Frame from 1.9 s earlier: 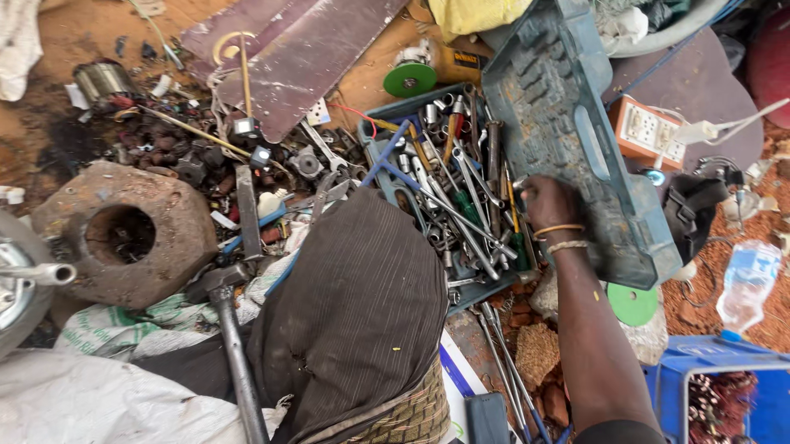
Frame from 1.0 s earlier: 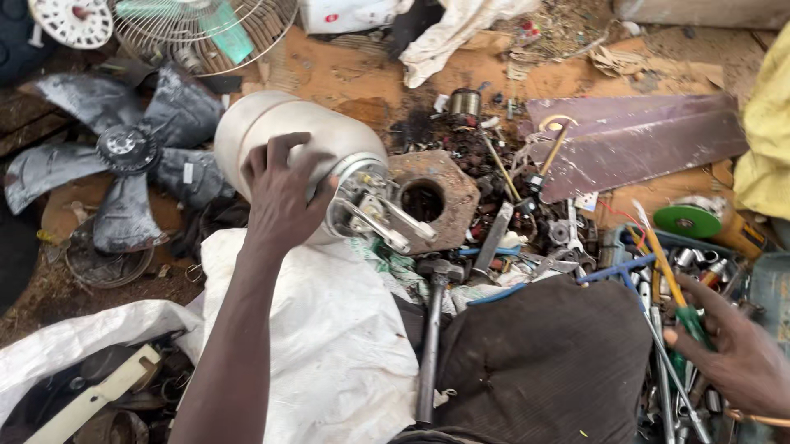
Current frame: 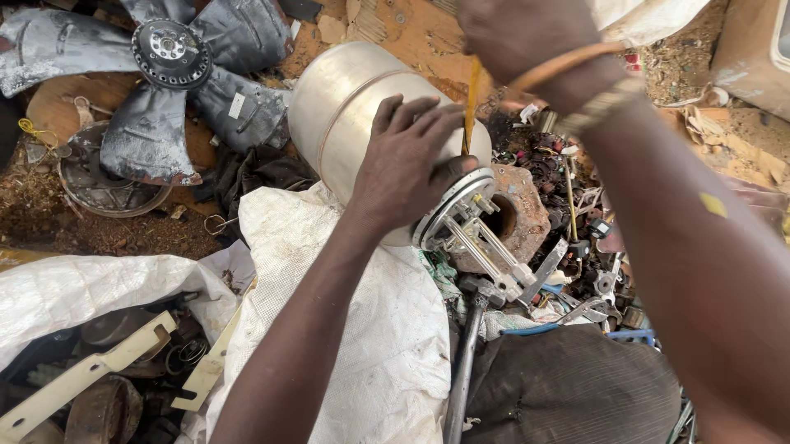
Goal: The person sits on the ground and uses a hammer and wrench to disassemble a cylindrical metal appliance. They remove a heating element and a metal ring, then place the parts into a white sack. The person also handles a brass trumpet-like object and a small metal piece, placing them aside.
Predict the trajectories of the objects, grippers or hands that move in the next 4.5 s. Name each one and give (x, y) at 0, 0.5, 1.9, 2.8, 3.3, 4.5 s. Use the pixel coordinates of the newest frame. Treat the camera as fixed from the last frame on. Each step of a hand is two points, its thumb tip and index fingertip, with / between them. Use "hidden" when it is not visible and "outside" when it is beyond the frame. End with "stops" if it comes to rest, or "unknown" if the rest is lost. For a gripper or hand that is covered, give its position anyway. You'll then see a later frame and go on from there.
steel cylindrical tank: (380, 138) (376, 112) (372, 131) (376, 128) (375, 126) (371, 139)
green-handled yellow screwdriver: (474, 84) (543, 80) (539, 231) (611, 82) (496, 105) (492, 250)
looped heating element with flange: (469, 228) (432, 240) (475, 191) (474, 191) (473, 199) (449, 197)
left hand: (483, 166)/(465, 115) (463, 176)/(441, 129) (449, 119)/(429, 85) (454, 123)/(431, 87) (453, 121)/(432, 84) (425, 132)/(415, 98)
right hand: (469, 21)/(480, 20) (514, 53)/(536, 44) (528, 227)/(532, 213) outside/(629, 66) outside/(431, 35) (476, 247)/(475, 239)

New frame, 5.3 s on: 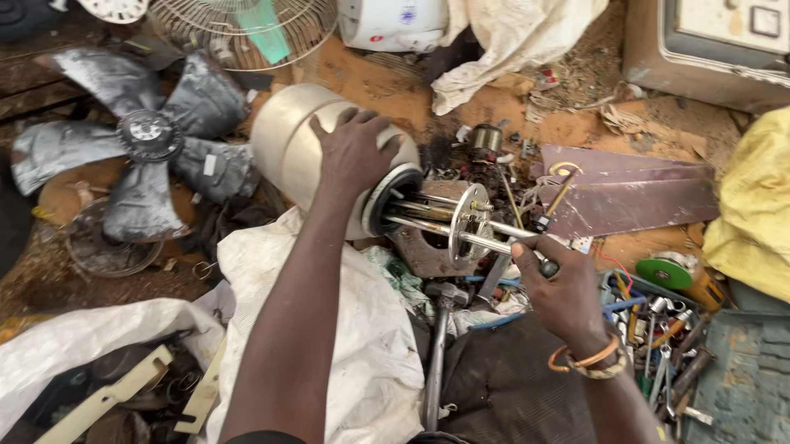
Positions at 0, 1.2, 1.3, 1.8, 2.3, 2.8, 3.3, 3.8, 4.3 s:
green-handled yellow screwdriver: (546, 264) (702, 182) (714, 175) (606, 211) (581, 256) (559, 294) stops
looped heating element with flange: (459, 222) (628, 133) (581, 114) (513, 154) (498, 146) stops
left hand: (398, 143)/(387, 126) (393, 142)/(380, 129) (393, 142)/(379, 128) (378, 133)/(370, 128) (366, 124)/(360, 120) (366, 132)/(361, 121) (218, 385)/(206, 377) outside outside
right hand: (515, 250)/(518, 247) (731, 189)/(724, 201) (678, 153)/(675, 159) (587, 196)/(593, 184) (547, 269)/(557, 271) (459, 306)/(465, 296) (472, 281)/(478, 278) (221, 383)/(214, 373) (149, 432)/(137, 422)

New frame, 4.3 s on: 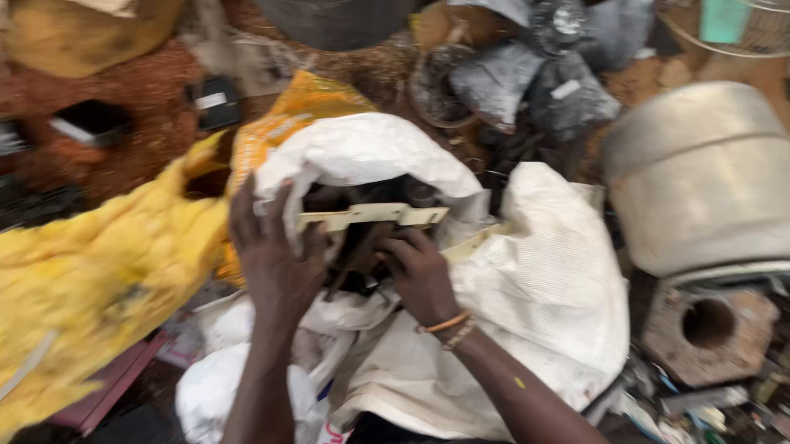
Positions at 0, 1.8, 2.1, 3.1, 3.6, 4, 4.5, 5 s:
long cream metal bracket: (373, 215) (373, 215) (373, 215) (423, 225) (394, 214) (409, 226) stops
right hand: (381, 258)/(381, 244) (644, 311)/(661, 299) (534, 319)/(540, 304) (470, 260)/(475, 246) (405, 242)/(413, 221) (479, 290)/(448, 283) (666, 345)/(668, 331) (721, 311)/(740, 291)

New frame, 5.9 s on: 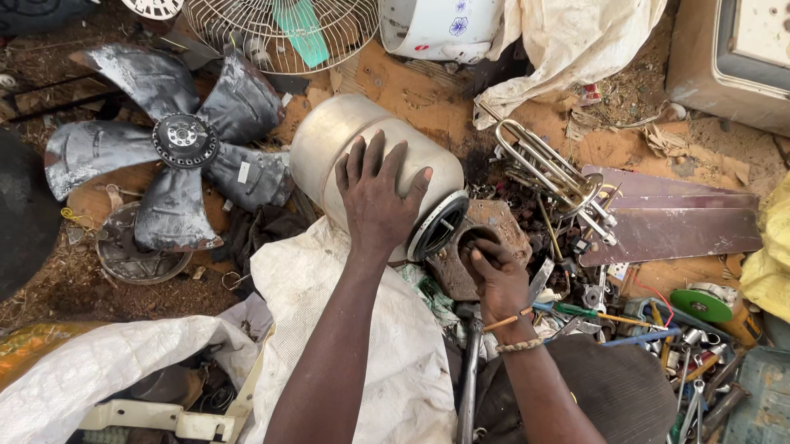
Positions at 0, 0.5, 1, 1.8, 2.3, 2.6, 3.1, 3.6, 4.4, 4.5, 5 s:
left hand: (427, 172)/(401, 145) (425, 172)/(398, 146) (425, 173)/(398, 148) (425, 173)/(398, 148) (424, 174)/(397, 149) (423, 174)/(396, 149) (421, 175)/(395, 150) (415, 175)/(388, 150) stops
right hand: (474, 252)/(476, 241) (481, 238)/(478, 219) (478, 236)/(477, 216) (433, 278)/(436, 257) (437, 274)/(436, 257) (462, 257)/(462, 247) (466, 193)/(467, 172) (453, 199)/(452, 193) (454, 166)/(443, 166) (454, 167)/(444, 166) (459, 202)/(453, 189)

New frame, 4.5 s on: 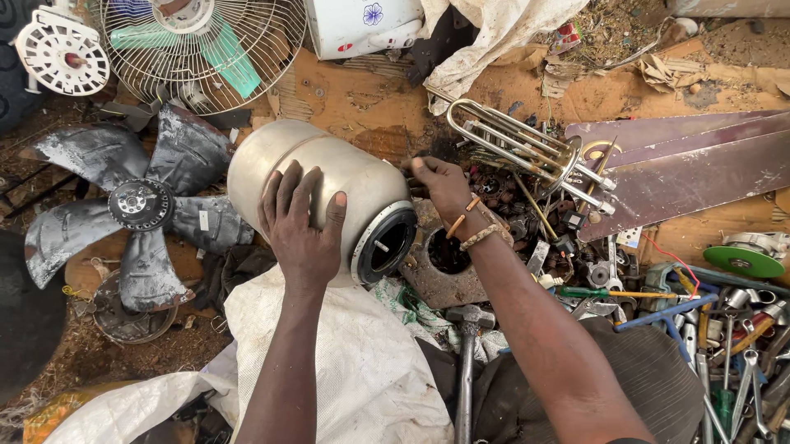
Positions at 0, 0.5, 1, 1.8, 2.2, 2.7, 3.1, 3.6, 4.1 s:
left hand: (344, 196)/(316, 173) (344, 195)/(316, 171) (344, 195)/(316, 173) (345, 189)/(321, 167) (347, 185)/(323, 163) (350, 184)/(325, 162) stops
right hand: (412, 164)/(403, 165) (413, 207)/(405, 193) (410, 206)/(409, 194) (486, 200)/(465, 192) (325, 358)/(367, 264) (378, 261)/(404, 191) (394, 254)/(411, 261) (397, 255)/(411, 260) (387, 274)/(373, 242)

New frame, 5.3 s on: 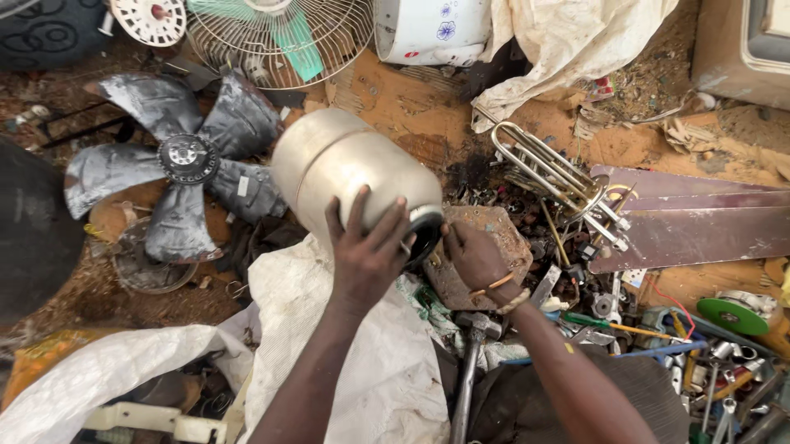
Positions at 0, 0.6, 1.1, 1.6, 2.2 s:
steel cylindrical tank: (355, 185) (340, 173) (344, 153) (348, 160) (360, 149)
left hand: (414, 237)/(408, 215) (305, 167)/(287, 144) (298, 188)/(284, 174) (341, 207)/(328, 188) (379, 185)/(379, 178)
right hand: (446, 225)/(453, 242) (369, 151)/(391, 178) (378, 109)/(398, 138) (387, 131)/(404, 152) (427, 148)/(423, 147)

